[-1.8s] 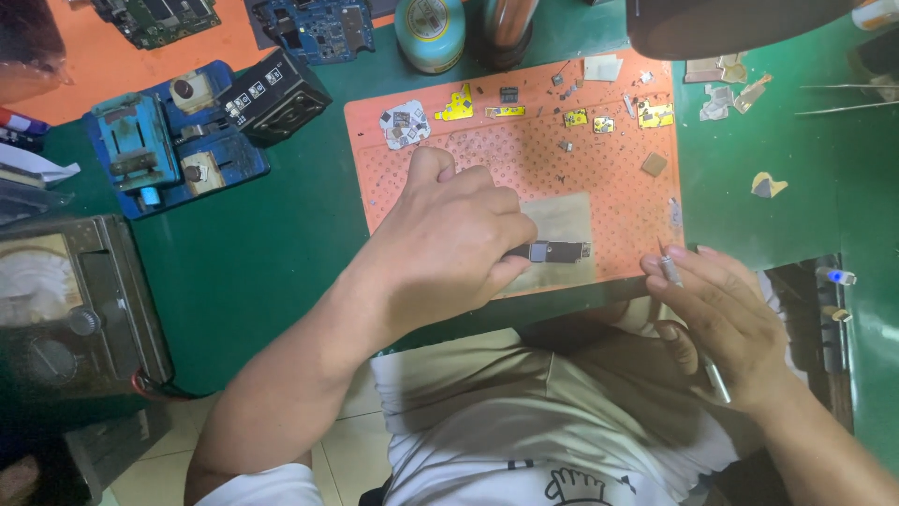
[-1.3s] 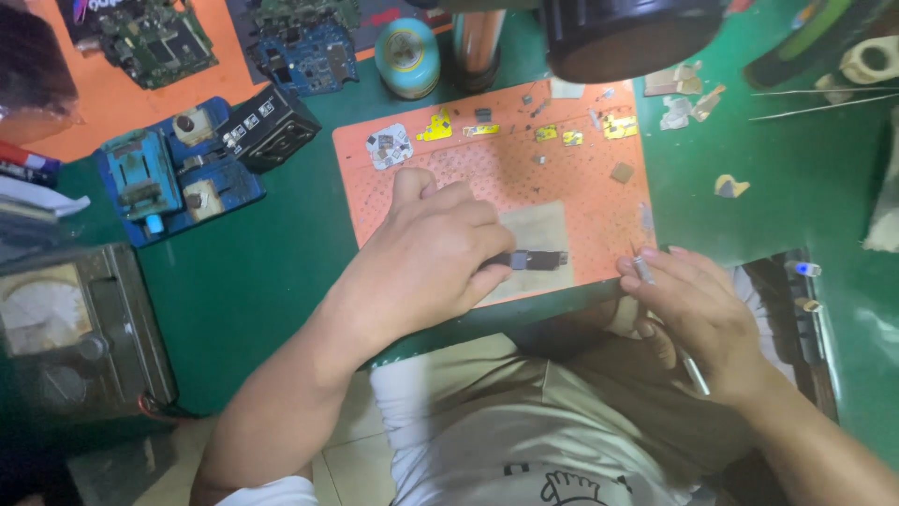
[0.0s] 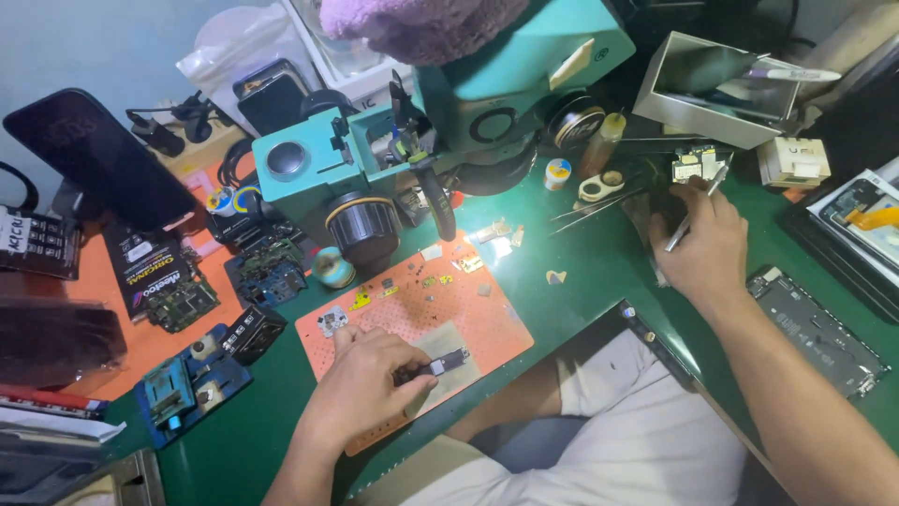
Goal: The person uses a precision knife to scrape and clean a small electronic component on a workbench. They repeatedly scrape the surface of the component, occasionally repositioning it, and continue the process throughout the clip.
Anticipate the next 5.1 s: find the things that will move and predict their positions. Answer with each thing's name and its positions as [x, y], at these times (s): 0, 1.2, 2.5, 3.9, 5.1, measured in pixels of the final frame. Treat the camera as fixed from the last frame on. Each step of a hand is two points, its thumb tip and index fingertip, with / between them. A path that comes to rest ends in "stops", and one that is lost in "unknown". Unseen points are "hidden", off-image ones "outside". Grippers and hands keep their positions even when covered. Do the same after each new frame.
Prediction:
silver precision knife: [698, 205] [687, 214] [634, 281] [486, 357] [491, 365]
left hand: [434, 383]/[429, 372] [434, 382]/[428, 374] [431, 376]/[426, 370] [426, 368]/[414, 364] [424, 367]/[416, 368]
right hand: [659, 221]/[676, 191] [650, 226]/[659, 205] [605, 279]/[598, 264] [461, 345]/[452, 349] [467, 359]/[458, 357]

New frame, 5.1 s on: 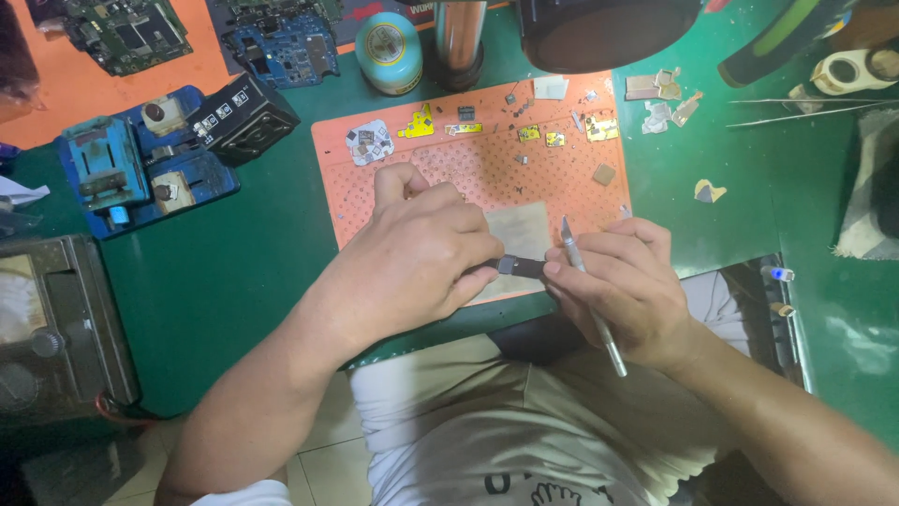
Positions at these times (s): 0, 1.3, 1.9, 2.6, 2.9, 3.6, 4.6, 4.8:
silver precision knife: [593, 297] [605, 300] [605, 307] [607, 306] [613, 306] [613, 324] [574, 321] [572, 318]
small black circuit board: [511, 266] [509, 266] [510, 263] [510, 263] [509, 264] [507, 262] [493, 266] [484, 266]
left hand: [496, 267]/[482, 263] [496, 265]/[475, 266] [497, 267]/[472, 265] [498, 269]/[468, 270] [493, 265]/[469, 266] [480, 248]/[456, 273] [444, 257]/[435, 277] [450, 250]/[455, 268]
right hand: [554, 273]/[550, 270] [578, 286]/[580, 257] [579, 279]/[566, 258] [581, 287]/[568, 258] [587, 302]/[567, 262] [586, 318]/[555, 281] [544, 303]/[530, 287] [539, 306]/[527, 288]

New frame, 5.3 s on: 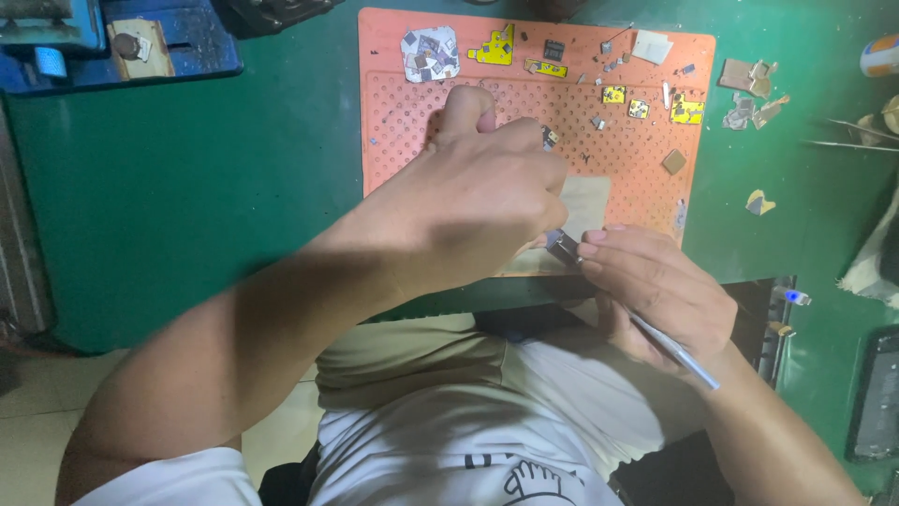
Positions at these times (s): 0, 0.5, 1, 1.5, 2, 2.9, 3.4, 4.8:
silver precision knife: [636, 316] [636, 316] [659, 303] [649, 305] [648, 306] [649, 306] [648, 305] [634, 316]
left hand: [495, 222]/[492, 238] [506, 221]/[494, 240] [495, 222]/[494, 239] [494, 223]/[497, 235] [498, 224]/[491, 238] [500, 221]/[493, 239] [515, 212]/[502, 229] [487, 219]/[486, 237]
right hand: [604, 294]/[585, 271] [603, 298]/[583, 267] [622, 286]/[598, 261] [615, 285]/[588, 261] [613, 286]/[588, 260] [612, 289]/[592, 262] [610, 284]/[587, 262] [602, 299]/[585, 271]

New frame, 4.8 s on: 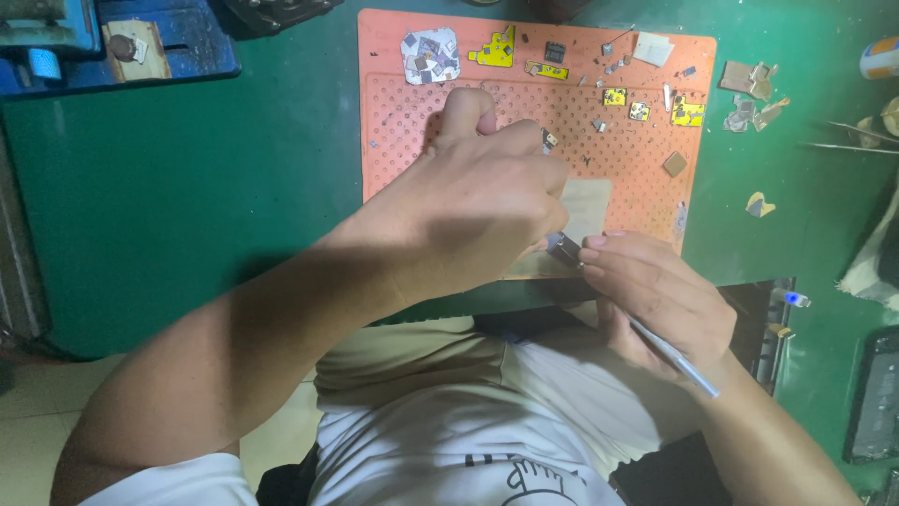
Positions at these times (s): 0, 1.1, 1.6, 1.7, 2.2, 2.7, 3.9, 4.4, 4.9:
silver precision knife: [636, 320] [613, 321] stops
left hand: [488, 222]/[487, 241] [559, 250]/[507, 243] [558, 260]/[504, 242] [557, 264]/[504, 243] [550, 254]/[502, 243] [553, 262]/[500, 243] [548, 244]/[496, 246] [542, 232]/[506, 250] [541, 229]/[507, 252]
right hand: [604, 303]/[587, 275] [575, 290]/[589, 266] [576, 301]/[585, 267] [581, 297]/[588, 268] [578, 295]/[587, 265] [581, 290]/[590, 266] [578, 309]/[585, 268] [587, 310]/[591, 269] [589, 306]/[585, 271]

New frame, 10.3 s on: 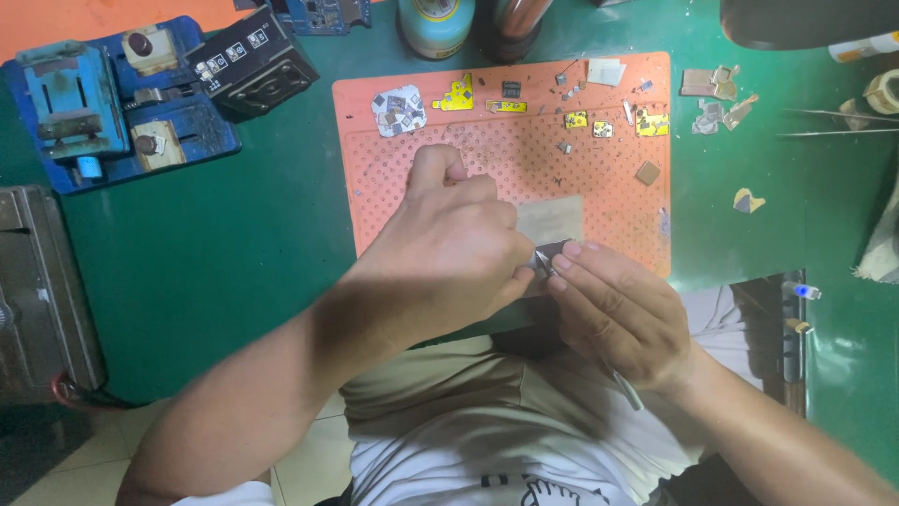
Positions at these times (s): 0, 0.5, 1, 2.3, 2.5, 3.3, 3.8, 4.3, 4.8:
silver precision knife: [587, 329] [587, 330] [587, 330] [585, 330] [582, 329] [588, 332] [583, 330] [621, 337] [593, 336]
left hand: [515, 253]/[487, 274] [516, 261]/[489, 273] [517, 259]/[488, 276] [515, 255]/[487, 273] [519, 255]/[488, 274] [512, 257]/[487, 274] [516, 256]/[488, 273] [527, 264]/[490, 265] [530, 265]/[490, 269]
right hand: [560, 299]/[553, 280] [562, 306]/[554, 283] [563, 315]/[555, 282] [561, 300]/[551, 282] [560, 307]/[552, 282] [562, 308]/[553, 284] [559, 301]/[554, 281] [585, 319]/[581, 281] [561, 324]/[561, 284]

